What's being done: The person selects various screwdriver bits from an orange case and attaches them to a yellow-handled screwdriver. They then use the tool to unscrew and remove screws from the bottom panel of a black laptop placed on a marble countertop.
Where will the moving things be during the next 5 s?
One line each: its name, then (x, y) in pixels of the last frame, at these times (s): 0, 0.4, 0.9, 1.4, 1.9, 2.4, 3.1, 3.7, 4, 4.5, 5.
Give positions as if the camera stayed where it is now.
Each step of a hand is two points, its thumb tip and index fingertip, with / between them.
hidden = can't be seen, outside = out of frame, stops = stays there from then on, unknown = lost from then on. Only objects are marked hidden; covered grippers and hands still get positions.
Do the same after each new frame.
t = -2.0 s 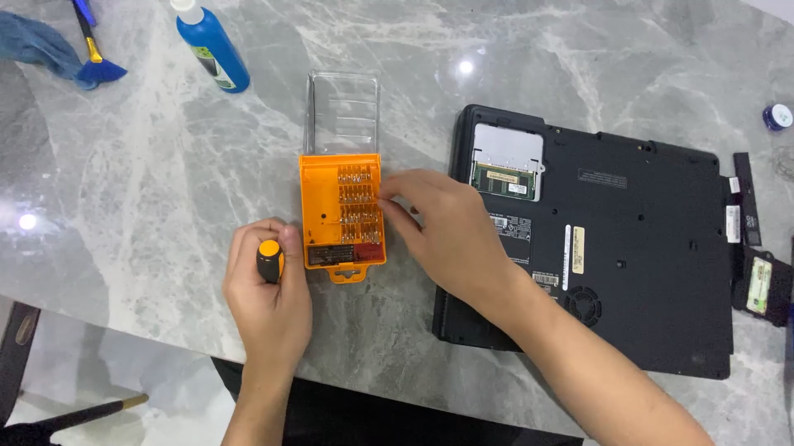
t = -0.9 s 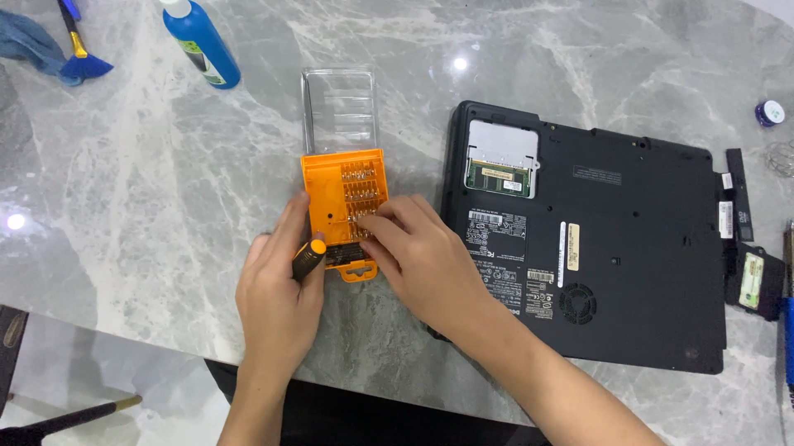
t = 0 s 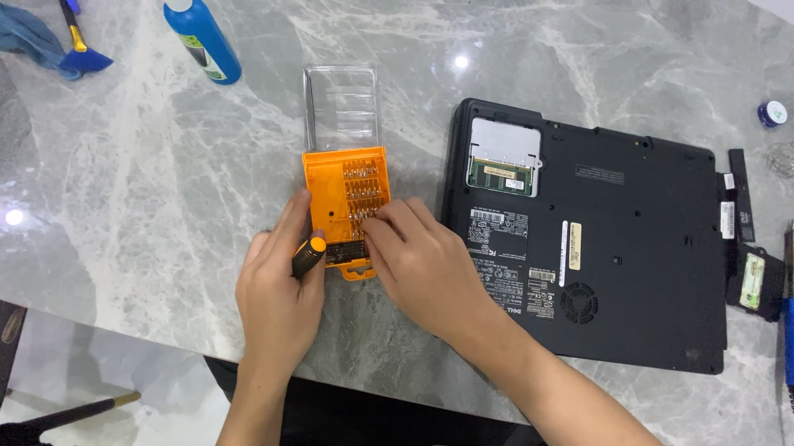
yellow and black screwdriver: (308, 256) (307, 257) (307, 258) (299, 261) (302, 260) (303, 259) (307, 260) (305, 259) (276, 285) (418, 400) (453, 419)
orange bit case with clear lid: (347, 206) (347, 206) (349, 208) (351, 217) (351, 218) (352, 219) (358, 218) stops
small silver screwdriver bit: hidden hidden hidden hidden hidden hidden hidden (409, 185) (467, 249) (598, 395) (616, 405)
left hand: (316, 246)/(308, 191) (315, 244)/(309, 193) (318, 251)/(308, 194) (311, 238)/(311, 203) (313, 239)/(312, 204) (312, 238)/(314, 205) (317, 241)/(321, 206) (316, 246)/(317, 204) (288, 243)/(300, 224) (430, 376)/(461, 373) (493, 392)/(493, 391)
right hand: (370, 234)/(371, 228) (367, 239)/(368, 231) (368, 244)/(371, 233) (395, 216)/(387, 200) (376, 194)/(372, 185) (375, 189)/(389, 197) (382, 179)/(387, 202) (420, 178)/(406, 182) (532, 278)/(514, 286) (609, 397)/(572, 384) (618, 404)/(595, 397)

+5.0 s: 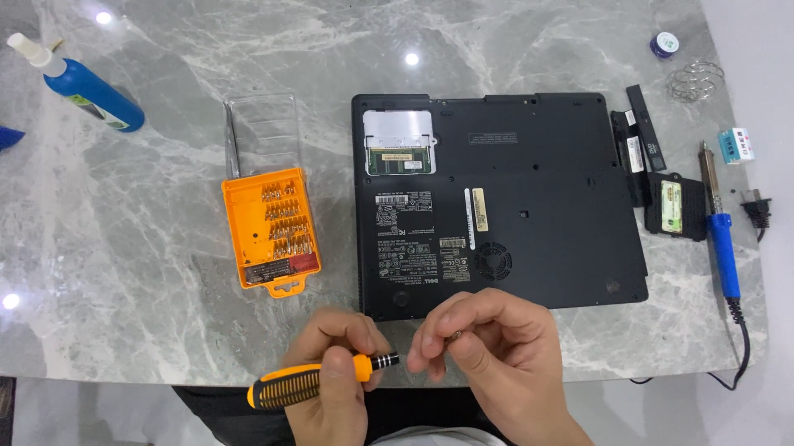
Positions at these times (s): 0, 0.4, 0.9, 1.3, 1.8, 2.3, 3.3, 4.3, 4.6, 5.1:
yellow and black screwdriver: (318, 380) (361, 377) (351, 362) (364, 282) (427, 254) (440, 249) (361, 255) (358, 258) (360, 255) (363, 249)
small silver screwdriver bit: (455, 336) (442, 330) (426, 334) hidden hidden hidden hidden hidden hidden hidden
left hand: (339, 347)/(372, 351) (400, 363)/(408, 344) (388, 345)/(398, 336) (407, 281)/(395, 279) (383, 318)/(373, 276) (383, 336)/(365, 288) (373, 333)/(364, 279) (361, 270)/(379, 263) (364, 267)/(377, 277) (351, 263)/(347, 283)
right hand: (454, 334)/(440, 334) (448, 326)/(441, 323) (416, 355)/(406, 330) (392, 335)/(398, 265) (426, 263)/(420, 247) (440, 253)/(433, 243) (361, 275)/(344, 229) (352, 274)/(353, 263) (404, 252)/(355, 268) (346, 277)/(362, 256)

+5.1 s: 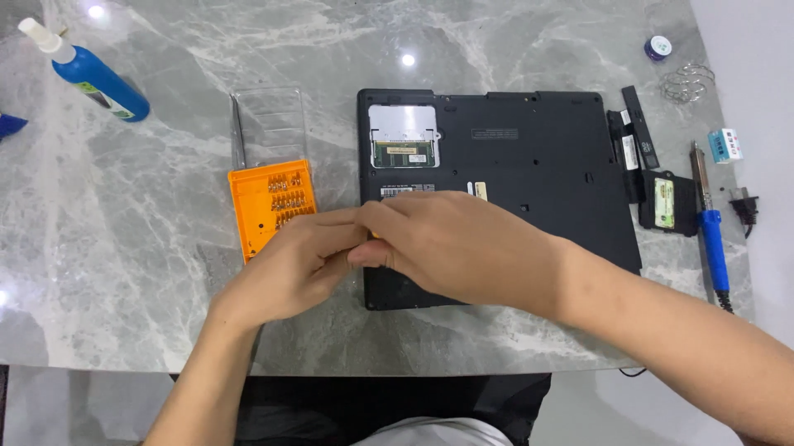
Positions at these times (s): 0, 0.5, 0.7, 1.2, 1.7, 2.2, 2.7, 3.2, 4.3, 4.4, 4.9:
yellow and black screwdriver: (373, 235) hidden hidden hidden hidden (384, 251) (377, 252) (377, 245) (376, 244) (374, 251) (372, 252)
left hand: (361, 250)/(356, 269) (372, 254)/(393, 261) (373, 252)/(394, 259) (369, 252)/(381, 254) (378, 256)/(393, 257) (384, 254)/(398, 249) (364, 242)/(371, 235) (386, 315)/(371, 277) (393, 317)/(362, 273) (393, 317)/(363, 271) (392, 316)/(367, 263)
right hand: (359, 260)/(372, 241) (376, 255)/(388, 264) (405, 247)/(354, 244) (368, 264)/(378, 258) (375, 276)/(386, 240) (451, 230)/(375, 243) (409, 246)/(383, 255) (367, 258)/(403, 242) (373, 257)/(397, 252) (381, 252)/(398, 262) (373, 251)/(400, 254)

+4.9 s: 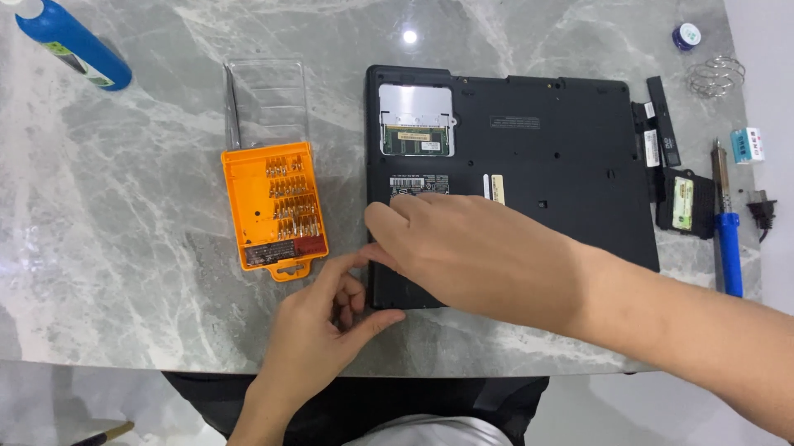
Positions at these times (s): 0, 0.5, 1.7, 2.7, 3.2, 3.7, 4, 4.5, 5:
yellow and black screwdriver: (383, 251) (381, 252) hidden hidden hidden (401, 247) (405, 222) (401, 244) (393, 262)
left hand: (399, 317)/(373, 259) (399, 316)/(368, 268) (399, 318)/(369, 268) (399, 317)/(370, 269) (400, 320)/(374, 264) (401, 316)/(372, 269) (384, 328)/(361, 261) (424, 266)/(415, 247) (353, 250)/(346, 266)
right hand: (383, 250)/(413, 254) (438, 241)/(399, 270) (453, 252)/(414, 288) (379, 237)/(406, 236) (372, 253)/(411, 226) (397, 262)/(386, 266) (390, 251)/(370, 227) (430, 235)/(410, 186) (510, 214)/(501, 188)

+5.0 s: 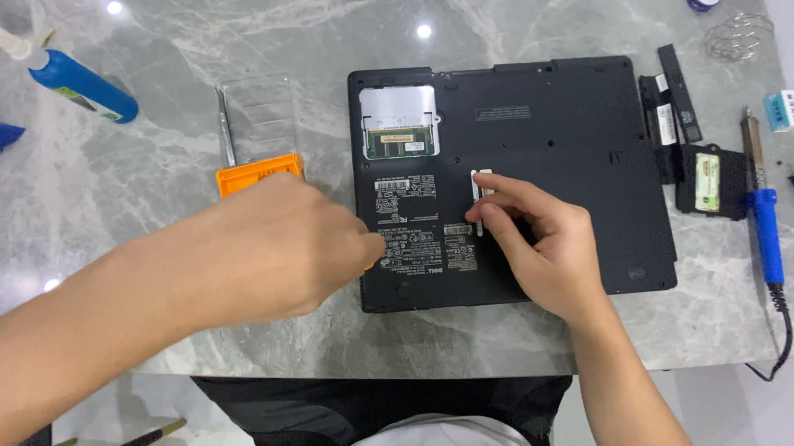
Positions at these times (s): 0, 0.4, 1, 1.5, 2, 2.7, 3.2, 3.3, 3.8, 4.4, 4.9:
yellow and black screwdriver: (370, 264) (381, 239) hidden hidden (364, 251) (319, 293) (297, 325) (256, 309) (197, 264) (212, 257) (213, 252)
orange bit case with clear lid: (258, 175) (258, 175) (258, 175) (258, 175) (258, 175) (258, 175) (258, 175) (258, 175) (258, 175) (185, 199) (187, 192)
small silver screwdriver bit: hidden hidden hidden hidden hidden (395, 289) (399, 273) (400, 271) hidden hidden hidden
left hand: (330, 253)/(321, 270) (414, 227)/(332, 285) (371, 261)/(322, 258) (323, 256)/(322, 280) (364, 264)/(325, 262) (321, 299)/(348, 281) (302, 325)/(318, 312) (257, 309)/(273, 292) (195, 265)/(212, 251) (228, 256)/(229, 249) (235, 255)/(227, 242)
right hand: (486, 208)/(476, 182) (485, 212)/(475, 183) (485, 209)/(474, 183) (482, 208)/(472, 183) (480, 208)/(470, 181) (462, 235)/(449, 223) (394, 295)/(389, 281) (407, 266)/(386, 257) (258, 180)/(260, 179) (254, 181)/(255, 177) (262, 174)/(255, 162)

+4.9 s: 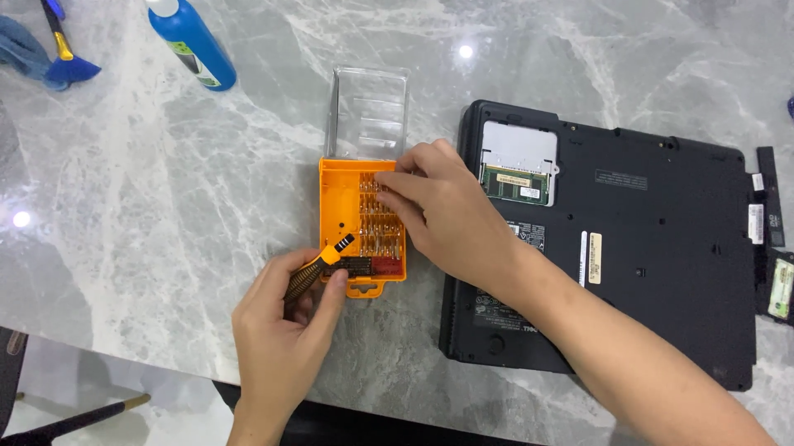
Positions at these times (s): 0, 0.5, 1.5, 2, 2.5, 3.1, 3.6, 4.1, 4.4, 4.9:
yellow and black screwdriver: (315, 268) (318, 271) (308, 271) (314, 269) (315, 274) (319, 275) (320, 276) (318, 276) (339, 339) (442, 402)
orange bit case with clear lid: (362, 219) (363, 218) (362, 218) (362, 219) (366, 231) (370, 235) stops
small silver screwdriver bit: hidden hidden hidden hidden hidden hidden (400, 225) (407, 210) (424, 322) (489, 382)
left hand: (340, 277)/(329, 258) (338, 276)/(330, 265) (328, 274)/(326, 264) (338, 275)/(323, 242) (343, 285)/(326, 255) (338, 284)/(334, 261) (337, 283)/(332, 260) (338, 284)/(332, 263) (383, 336)/(368, 313) (484, 393)/(479, 393)
right hand: (383, 193)/(374, 176) (384, 192)/(385, 190) (412, 209)/(398, 187) (439, 271)/(429, 253) (440, 270)/(435, 254) (405, 234)/(399, 223) (403, 232)/(396, 224) (426, 207)/(411, 206) (448, 314)/(431, 307) (507, 383)/(485, 366)

